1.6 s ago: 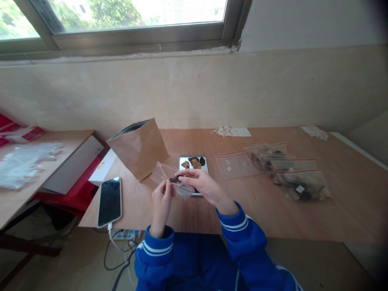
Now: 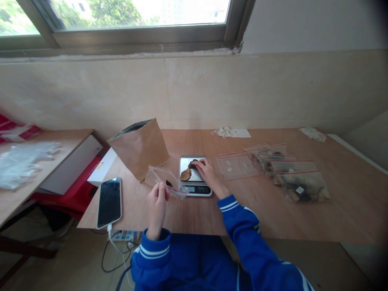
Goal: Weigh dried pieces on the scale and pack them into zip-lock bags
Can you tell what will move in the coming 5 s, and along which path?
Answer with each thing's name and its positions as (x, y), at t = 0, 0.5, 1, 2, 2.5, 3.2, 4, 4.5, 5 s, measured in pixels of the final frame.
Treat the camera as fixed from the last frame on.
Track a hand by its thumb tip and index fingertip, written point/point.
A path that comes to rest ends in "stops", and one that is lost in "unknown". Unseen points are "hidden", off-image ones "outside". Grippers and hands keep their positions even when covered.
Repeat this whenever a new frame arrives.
bunch of brown dried pieces: (193, 165) (181, 164) (182, 181) (178, 175) (165, 186) (168, 186) hidden hidden hidden
pair of black dried pieces: (201, 162) (201, 162) (201, 162) (201, 162) (198, 162) (197, 162) (166, 181) stops
left hand: (163, 182)/(166, 196) (164, 182)/(168, 196) (166, 182)/(170, 196) (169, 183)/(172, 197) (156, 185)/(157, 197) (161, 184)/(162, 198) stops
right hand: (197, 166)/(191, 165) (187, 167)/(182, 163) (181, 183)/(171, 177) (168, 175)/(169, 176) (195, 163)/(193, 156) (197, 163)/(193, 164) (162, 169)/(157, 173) (181, 178)/(178, 173) (191, 171)/(188, 171)

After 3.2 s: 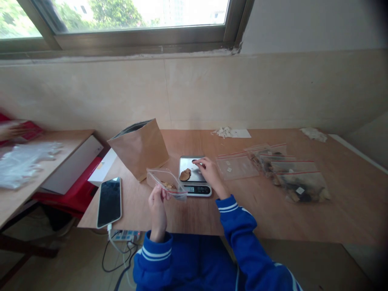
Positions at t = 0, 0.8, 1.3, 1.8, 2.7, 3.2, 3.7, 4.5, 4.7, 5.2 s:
clear zip-lock bag with red seal: (167, 184) (168, 185) (166, 185) (168, 185) (163, 182) (204, 183) (209, 203) (206, 198) stops
pair of black dried pieces: (197, 162) (165, 181) (164, 181) (166, 181) hidden hidden hidden hidden hidden hidden
round brown dried slice: (186, 175) (185, 175) (184, 175) (191, 172) (162, 180) (188, 180) hidden hidden hidden hidden
left hand: (160, 184)/(162, 198) (162, 185)/(165, 198) (159, 185)/(162, 198) (161, 184)/(163, 197) (152, 187)/(153, 200) (173, 187)/(176, 188) (191, 193)/(195, 194) (187, 190)/(188, 189) stops
right hand: (197, 163)/(193, 164) (161, 168)/(156, 173) (181, 178)/(178, 173) (191, 171)/(188, 171) (174, 179)/(172, 169) (219, 185)/(215, 184) (227, 194)/(221, 193) (226, 186)/(221, 189) (228, 187)/(223, 190) (228, 187)/(224, 187)

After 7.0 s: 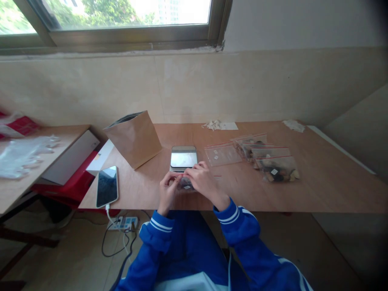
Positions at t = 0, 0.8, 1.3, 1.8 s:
clear zip-lock bag with red seal: (186, 182) (189, 179) (190, 179) (188, 174)
left hand: (180, 176)/(181, 176) (185, 174)/(186, 174) (182, 171)/(182, 172) (174, 164)/(177, 166)
right hand: (186, 173)/(186, 177) (194, 172)/(192, 177) (196, 172)/(198, 176) (205, 166)/(203, 170)

